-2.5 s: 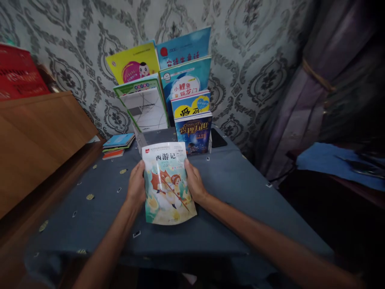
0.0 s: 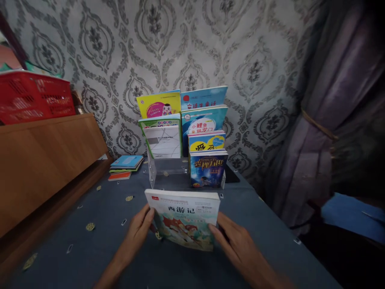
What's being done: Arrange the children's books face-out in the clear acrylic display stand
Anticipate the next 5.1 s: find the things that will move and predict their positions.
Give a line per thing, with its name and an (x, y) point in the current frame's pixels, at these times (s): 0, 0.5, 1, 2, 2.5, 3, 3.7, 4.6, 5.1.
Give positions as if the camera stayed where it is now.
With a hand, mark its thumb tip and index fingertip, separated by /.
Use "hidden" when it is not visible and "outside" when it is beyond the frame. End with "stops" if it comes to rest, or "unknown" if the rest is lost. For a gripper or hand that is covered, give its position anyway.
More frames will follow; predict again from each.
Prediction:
Journey to the West (西游记) book: (183, 220) (183, 224) (177, 225) (168, 181) (168, 170) (165, 144) (161, 158) (162, 136) (162, 137)
left hand: (156, 208)/(163, 207) (150, 216)/(157, 218) (147, 218)/(151, 219) (150, 173)/(155, 175) (147, 165)/(152, 169) (140, 142)/(146, 146) (140, 155)/(149, 158) (137, 136)/(146, 134) (138, 136)/(146, 135)
right hand: (210, 224)/(207, 231) (207, 232)/(198, 228) (203, 230)/(197, 232) (185, 181)/(184, 183) (183, 173)/(182, 174) (180, 150)/(182, 152) (180, 162)/(182, 165) (180, 141)/(180, 141) (180, 140)/(181, 140)

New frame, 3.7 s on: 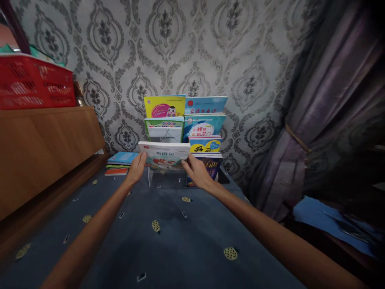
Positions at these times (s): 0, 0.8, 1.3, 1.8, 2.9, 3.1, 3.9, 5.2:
Journey to the West (西游记) book: (164, 156) (167, 135) (167, 136) (169, 134) (165, 132) (165, 132) (164, 137) (165, 136)
left hand: (146, 152)/(152, 155) (146, 133)/(152, 132) (146, 133)/(152, 133) unknown
right hand: (182, 161)/(183, 163) (184, 142)/(183, 141) (184, 141)/(184, 141) (183, 139)/(184, 140) (181, 135)/(180, 131) (180, 136)/(179, 130) (180, 139)/(175, 131) (174, 150)/(169, 145)

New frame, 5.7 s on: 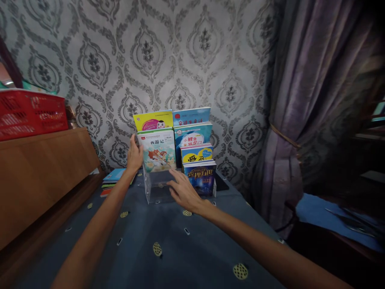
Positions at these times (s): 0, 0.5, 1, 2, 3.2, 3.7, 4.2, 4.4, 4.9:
thin light blue booklet: (117, 175) (117, 175) (117, 175) (117, 175) (117, 175) (121, 174) (120, 176) (121, 180) (124, 203)
left hand: (142, 145)/(137, 134) (142, 139)/(143, 134) (141, 140)/(142, 135) (142, 152)/(144, 153) (124, 192)/(125, 188) (126, 184)/(129, 176) (123, 187)/(126, 185) (122, 194)/(126, 190) (129, 216)/(129, 212)
right hand: (171, 189)/(166, 186) (173, 179)/(168, 171) (172, 160)/(171, 148) (167, 160)/(168, 153) (152, 228)/(147, 228) stops

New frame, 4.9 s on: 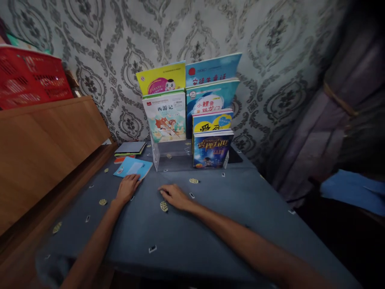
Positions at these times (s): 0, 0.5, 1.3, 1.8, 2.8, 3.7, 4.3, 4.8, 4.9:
thin light blue booklet: (133, 169) (141, 179) (141, 179) (138, 183) (142, 202) (164, 217) (160, 210) (160, 200) (159, 198)
left hand: (140, 180)/(141, 177) (140, 181)/(141, 182) (140, 175)/(133, 171) (138, 179)/(133, 175) (139, 194)/(134, 188) (160, 203)/(162, 193) (172, 196)/(176, 188) (169, 211)/(177, 206) (169, 218)/(176, 208)
right hand: (162, 192)/(156, 191) (169, 200)/(163, 199) (168, 201)/(163, 201) (170, 202)/(164, 202) (171, 198)/(164, 197) (179, 190)/(170, 185) stops

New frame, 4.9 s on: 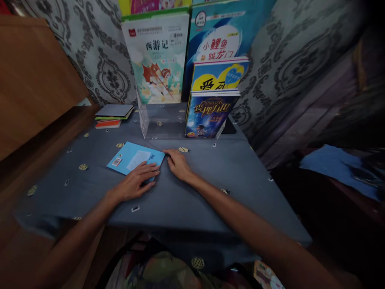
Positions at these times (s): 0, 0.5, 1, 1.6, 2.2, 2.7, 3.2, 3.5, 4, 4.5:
thin light blue booklet: (136, 161) (136, 161) (135, 160) (132, 172) (148, 167) stops
left hand: (154, 182)/(161, 173) (155, 185)/(161, 174) (156, 185)/(163, 172) (132, 169)/(134, 160) (153, 155)/(157, 147) (154, 149)/(158, 145) (157, 150)/(159, 145) (166, 155)/(169, 149) (167, 158)/(173, 151) (168, 158)/(174, 156)
right hand: (169, 158)/(160, 152) (167, 159)/(160, 151) (167, 160)/(159, 152) (150, 180)/(147, 181) (153, 176)/(152, 179) (164, 161)/(160, 153) (171, 158)/(167, 153) (175, 154)/(169, 153) (177, 153)/(172, 154) (177, 153)/(172, 154)

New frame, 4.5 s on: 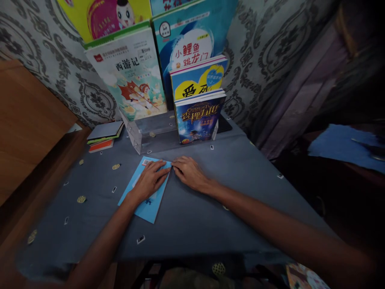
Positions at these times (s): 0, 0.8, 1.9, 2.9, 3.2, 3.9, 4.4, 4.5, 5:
thin light blue booklet: (146, 189) (146, 189) (148, 188) (145, 189) (145, 191) (153, 198) (158, 196) (159, 198) (167, 212)
left hand: (165, 175)/(171, 170) (163, 188)/(170, 183) (126, 200)/(131, 191) (120, 203)/(125, 200) (121, 205)/(126, 202) (137, 221)/(144, 216) (178, 248)/(161, 213) (179, 256)/(162, 218) (158, 265)/(169, 238)
right hand: (174, 167)/(169, 168) (173, 169)/(169, 168) (156, 218)/(148, 211) (145, 226)/(137, 221) (155, 231)/(145, 225) (162, 233)/(154, 216) (172, 241)/(156, 224) (174, 247)/(157, 229) (189, 277)/(170, 266)

